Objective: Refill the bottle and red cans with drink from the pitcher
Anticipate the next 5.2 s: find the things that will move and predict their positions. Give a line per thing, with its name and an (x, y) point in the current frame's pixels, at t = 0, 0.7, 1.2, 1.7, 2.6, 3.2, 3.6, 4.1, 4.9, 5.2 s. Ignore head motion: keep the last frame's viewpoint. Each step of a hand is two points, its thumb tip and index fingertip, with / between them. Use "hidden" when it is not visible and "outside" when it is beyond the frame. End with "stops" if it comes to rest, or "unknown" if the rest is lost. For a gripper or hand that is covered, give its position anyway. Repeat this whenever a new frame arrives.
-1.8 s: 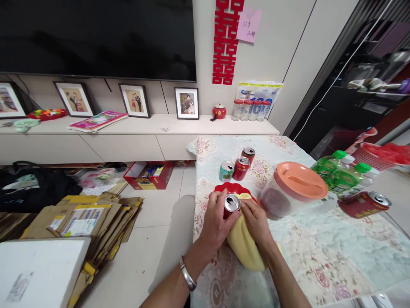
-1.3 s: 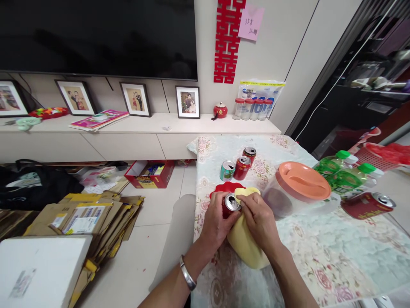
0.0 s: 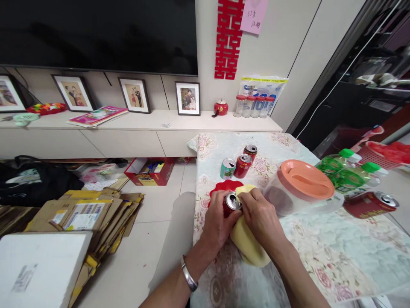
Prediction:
left hand: (241, 208)/(232, 194) (241, 210)/(232, 195) (239, 209)/(232, 194) (235, 210)/(232, 192) stops
right hand: (244, 199)/(239, 205) (243, 209)/(238, 214) (246, 200)/(238, 197) (241, 196)/(239, 196) (238, 203)/(237, 203) (242, 195)/(238, 194) (236, 199)/(236, 199) (236, 203)/(237, 205) (239, 195)/(237, 196) (236, 202)/(237, 204)

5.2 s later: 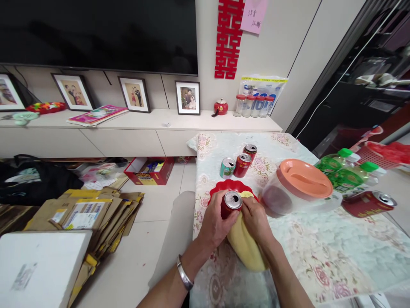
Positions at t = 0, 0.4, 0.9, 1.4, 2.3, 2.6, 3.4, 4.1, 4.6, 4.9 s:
right hand: (236, 201)/(236, 203) (246, 204)/(240, 204) (241, 199)/(235, 204) (242, 200)/(237, 203) (243, 201)/(239, 204) (241, 198)/(237, 202) (250, 203)/(246, 199) (247, 204)/(243, 203) (245, 199)/(242, 200) (243, 205)/(242, 205)

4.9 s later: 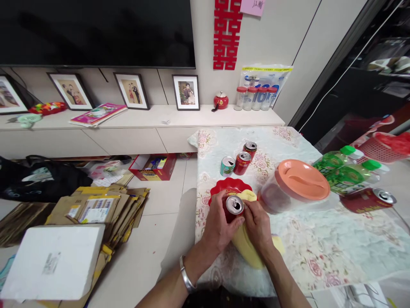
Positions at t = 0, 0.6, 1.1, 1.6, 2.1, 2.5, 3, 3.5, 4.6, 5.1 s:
left hand: (239, 215)/(229, 193) (240, 213)/(236, 199) (237, 214)/(235, 194) (234, 212)/(236, 194) (237, 214)/(234, 190) (238, 211)/(232, 189) (237, 211)/(233, 196) stops
right hand: (242, 205)/(241, 203) (244, 196)/(240, 196) (239, 204)/(238, 204) (246, 199)/(241, 196) (237, 203)/(237, 203) (247, 202)/(241, 199) (238, 196)/(237, 198) (245, 202)/(237, 198) (246, 207)/(239, 205) (245, 204)/(239, 205)

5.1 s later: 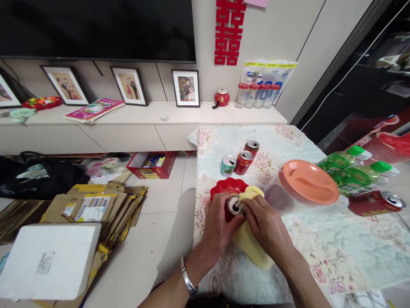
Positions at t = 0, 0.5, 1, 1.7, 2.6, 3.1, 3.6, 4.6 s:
left hand: (245, 213)/(235, 198) (241, 214)/(236, 196) (240, 214)/(235, 196) (235, 210)/(233, 190) (238, 214)/(231, 193) (237, 214)/(232, 198) (235, 211)/(234, 195) (236, 213)/(232, 198)
right hand: (247, 206)/(241, 206) (247, 205)/(240, 202) (241, 198)/(239, 199) (247, 200)/(241, 198) (239, 200)/(238, 200) (242, 194)/(238, 194) (237, 201)/(236, 201) (241, 194)/(238, 194)

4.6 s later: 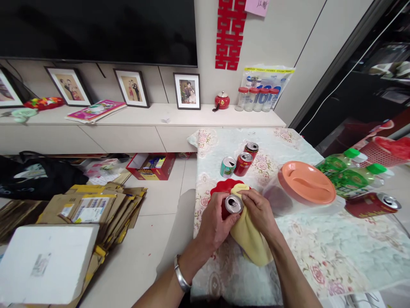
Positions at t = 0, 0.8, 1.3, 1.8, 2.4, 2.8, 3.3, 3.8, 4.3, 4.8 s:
right hand: (240, 194)/(237, 195) (245, 204)/(239, 202) (240, 195)/(237, 196) (237, 203)/(236, 202) (246, 200)/(239, 198) (238, 199)/(235, 199) (247, 206)/(240, 201) (244, 204)/(237, 202) (246, 213)/(241, 216) (243, 203)/(237, 205)

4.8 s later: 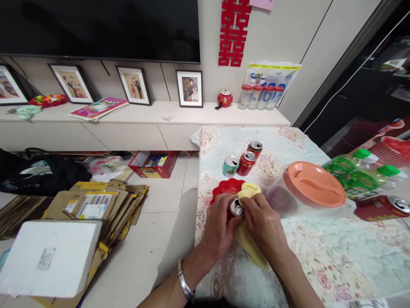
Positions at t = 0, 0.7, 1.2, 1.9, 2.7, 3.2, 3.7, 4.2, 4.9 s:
yellow cloth: (249, 239) (250, 237) (251, 240) (256, 204) (260, 208) (251, 239) (261, 209) (250, 241) (259, 208)
left hand: (242, 214)/(238, 198) (244, 217)/(237, 199) (240, 223)/(239, 197) (245, 220)/(239, 198) (243, 222)/(240, 196) (241, 222)/(240, 199) (243, 222)/(240, 197) stops
right hand: (246, 204)/(240, 205) (250, 215)/(244, 219) (250, 213)/(245, 210) (249, 217)/(244, 218) (249, 223)/(242, 225) (251, 213)/(245, 209) (251, 223)/(244, 224) (249, 209)/(243, 207) (250, 222)/(242, 220)

